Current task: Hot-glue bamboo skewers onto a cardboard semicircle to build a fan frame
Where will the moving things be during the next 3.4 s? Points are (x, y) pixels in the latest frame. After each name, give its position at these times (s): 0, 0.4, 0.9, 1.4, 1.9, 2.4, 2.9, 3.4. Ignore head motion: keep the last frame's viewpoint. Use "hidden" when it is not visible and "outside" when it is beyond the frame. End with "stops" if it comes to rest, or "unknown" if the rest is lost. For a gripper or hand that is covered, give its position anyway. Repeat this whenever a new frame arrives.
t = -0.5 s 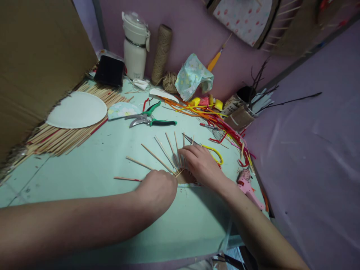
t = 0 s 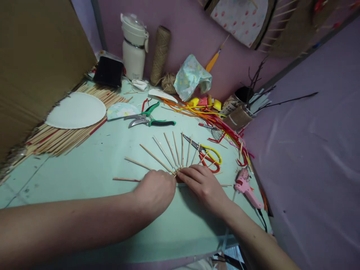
short bamboo skewer: (175, 175) (175, 175) (169, 183) stops

